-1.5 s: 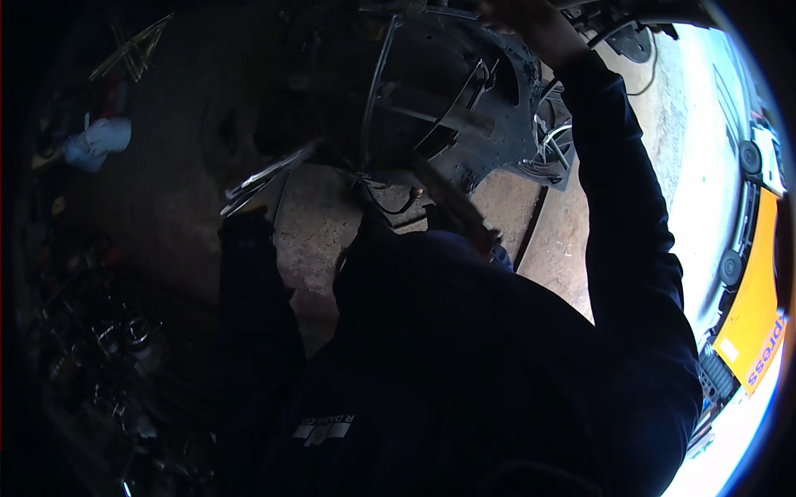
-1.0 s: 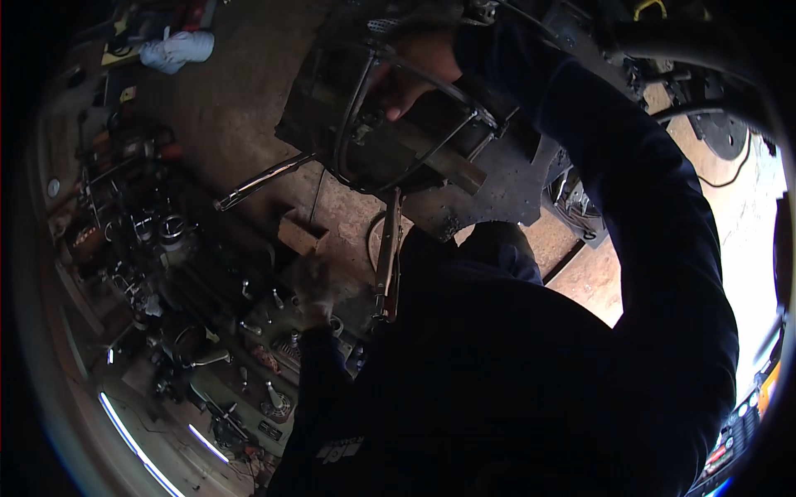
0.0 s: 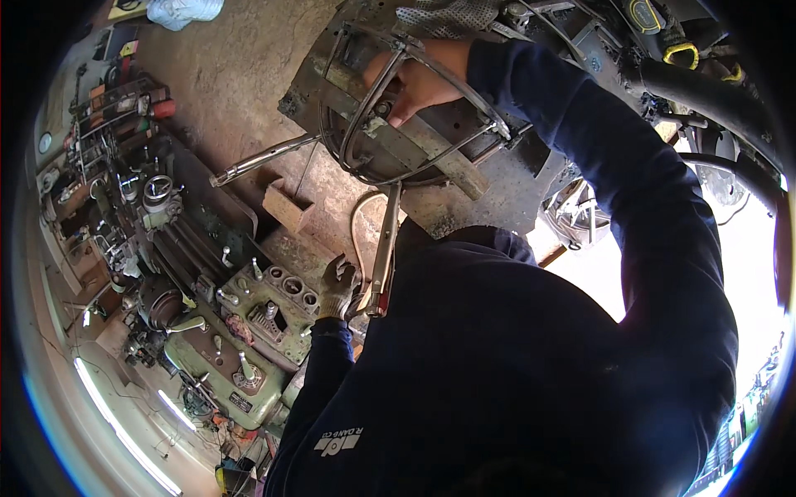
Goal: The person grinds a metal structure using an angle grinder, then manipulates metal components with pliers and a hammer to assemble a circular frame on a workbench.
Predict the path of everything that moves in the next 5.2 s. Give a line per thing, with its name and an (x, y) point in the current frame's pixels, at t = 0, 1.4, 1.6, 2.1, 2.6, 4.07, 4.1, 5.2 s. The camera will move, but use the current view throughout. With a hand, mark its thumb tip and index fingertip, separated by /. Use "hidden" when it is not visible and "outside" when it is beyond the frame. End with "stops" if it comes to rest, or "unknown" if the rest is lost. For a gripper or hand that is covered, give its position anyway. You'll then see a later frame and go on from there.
silver open-end wrench: hidden (522, 36) (522, 36) (536, 45) (609, 84) (475, 13) (473, 16) (397, 54)
left hand: (353, 269)/(343, 254) (332, 245)/(321, 234) (286, 225)/(276, 212) (257, 207)/(247, 191) (255, 186)/(237, 165) (308, 36)/(291, 15) (302, 44)/(285, 27) (310, 43)/(297, 38)
right hand: (394, 128)/(363, 100) (503, 34)/(501, 8) (526, 42)/(531, 22) (524, 49)/(535, 42) (655, 100)/(660, 100) outside (518, 0)/outside (412, 8)/outside

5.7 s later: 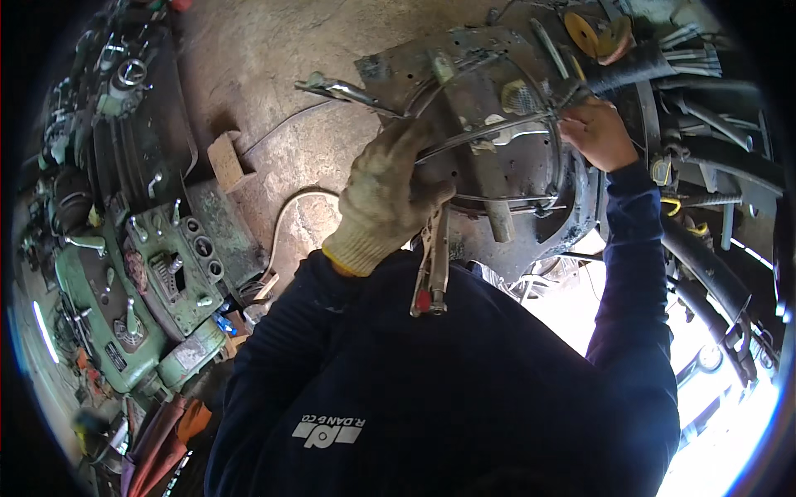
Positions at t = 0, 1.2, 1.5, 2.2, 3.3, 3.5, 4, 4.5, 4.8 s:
silver open-end wrench: (529, 125) (497, 283) (516, 263) (566, 132) (500, 119) (516, 140) (505, 93) (510, 144) (524, 122)
steel hex nut: (483, 140) (483, 140) (483, 140) (483, 140) (468, 134) (477, 136) (474, 129) (477, 139) (473, 137)
left hand: (444, 185)/(428, 124) (436, 187)/(425, 130) (436, 187)/(423, 130) (450, 197)/(439, 129) (451, 200)/(433, 137) (448, 195)/(436, 138) (452, 199)/(435, 133) (457, 204)/(435, 133) (459, 205)/(434, 131)
right hand: (553, 126)/(559, 118) (526, 299)/(525, 293) (534, 291)/(532, 290) (601, 152)/(594, 139) (528, 114)/(540, 111) (548, 149)/(554, 150) (524, 85)/(534, 69) (533, 144)/(554, 146) (547, 125)/(566, 113)

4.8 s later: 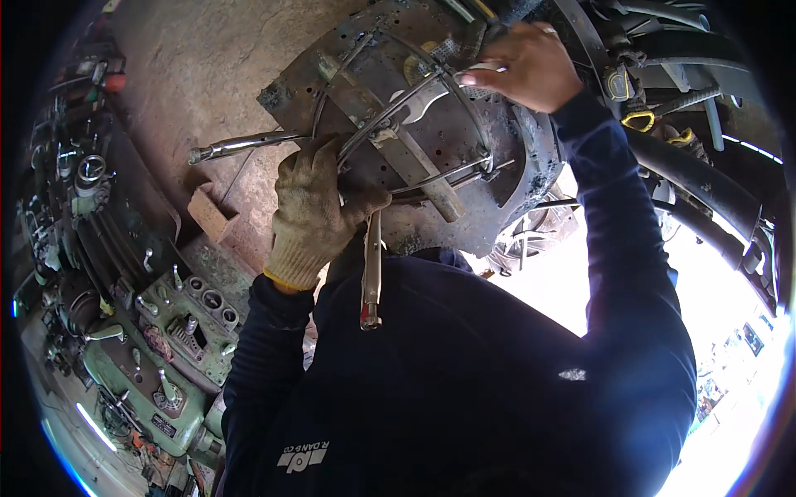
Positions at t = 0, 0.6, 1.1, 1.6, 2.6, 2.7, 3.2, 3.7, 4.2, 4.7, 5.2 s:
silver open-end wrench: (440, 87) (402, 77) (456, 81) (393, 71) (407, 89) (407, 77) (433, 112) (419, 91) (402, 80) (443, 91) (414, 74)
right hand: (465, 81)/(485, 59) (408, 47)/(413, 35) (477, 74)/(494, 59) (404, 33)/(419, 36) (445, 59)/(458, 39) (427, 44)/(435, 26) (461, 97)/(472, 90) (448, 63)/(469, 54) (423, 51)/(440, 47) (477, 79)/(495, 77) (436, 46)/(457, 36)

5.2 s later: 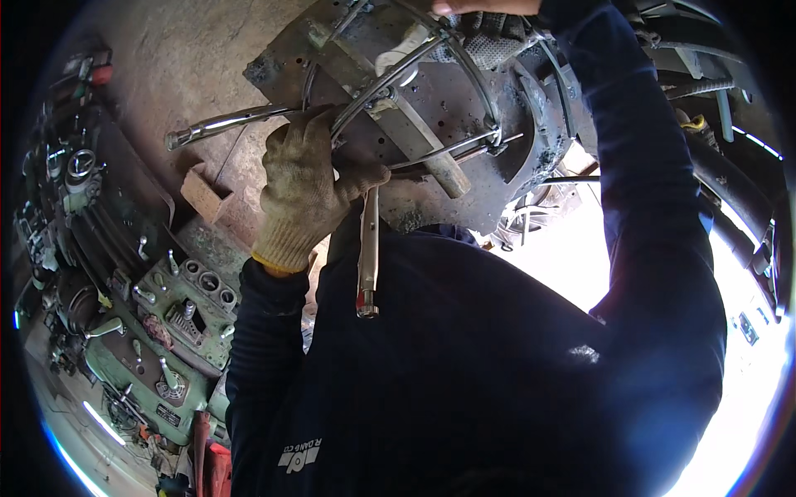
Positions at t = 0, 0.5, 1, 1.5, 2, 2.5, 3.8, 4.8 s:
silver open-end wrench: (414, 41) (399, 40) (429, 72) (441, 79) (406, 42) (440, 85) (455, 49) (414, 62)
right hand: (439, 11)/(461, 3) (419, 5)/outside (459, 56)/(483, 55) (480, 73)/(501, 73) (422, 4)/outside (476, 72)/(501, 73) (491, 49)/(505, 42) (443, 36)/(462, 27)

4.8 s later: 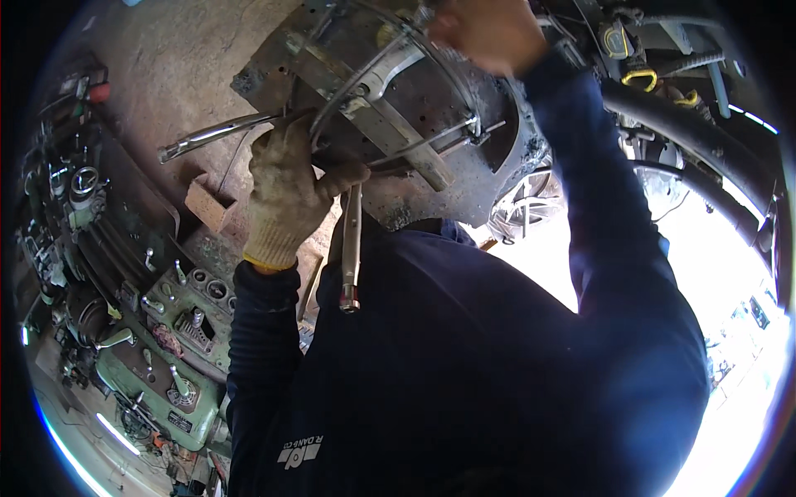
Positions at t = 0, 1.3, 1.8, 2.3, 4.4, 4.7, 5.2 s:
silver open-end wrench: (404, 57) (397, 37) (398, 37) (377, 43) (383, 45) (407, 55) (474, 15)
right hand: (431, 30)/(451, 20) outside (408, 3)/outside (377, 7)/outside outside (444, 31)/(440, 12) (497, 25)/(509, 17)

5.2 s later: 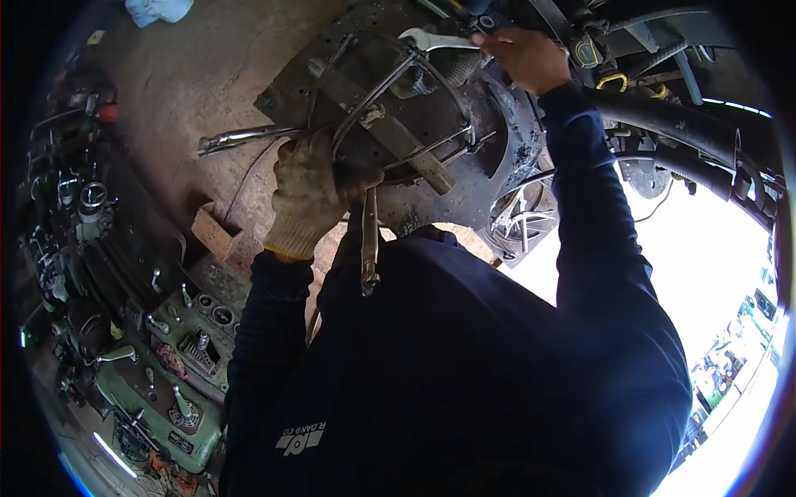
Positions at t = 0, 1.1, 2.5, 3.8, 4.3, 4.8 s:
silver locking pliers with red mark: (369, 239) (381, 232) (421, 296) (169, 173) (167, 158) (172, 156)
left hand: (378, 171)/(338, 133) (281, 217)/(285, 205) (374, 380)/(398, 384) (204, 139)/(224, 176) (216, 131)/(244, 154) (229, 157)/(255, 180)
right hand: (473, 48)/(483, 40) (447, 265)/(393, 250) (452, 333)/(426, 283) (139, 192)/(217, 134) (149, 167)/(205, 166) (161, 161)/(199, 164)

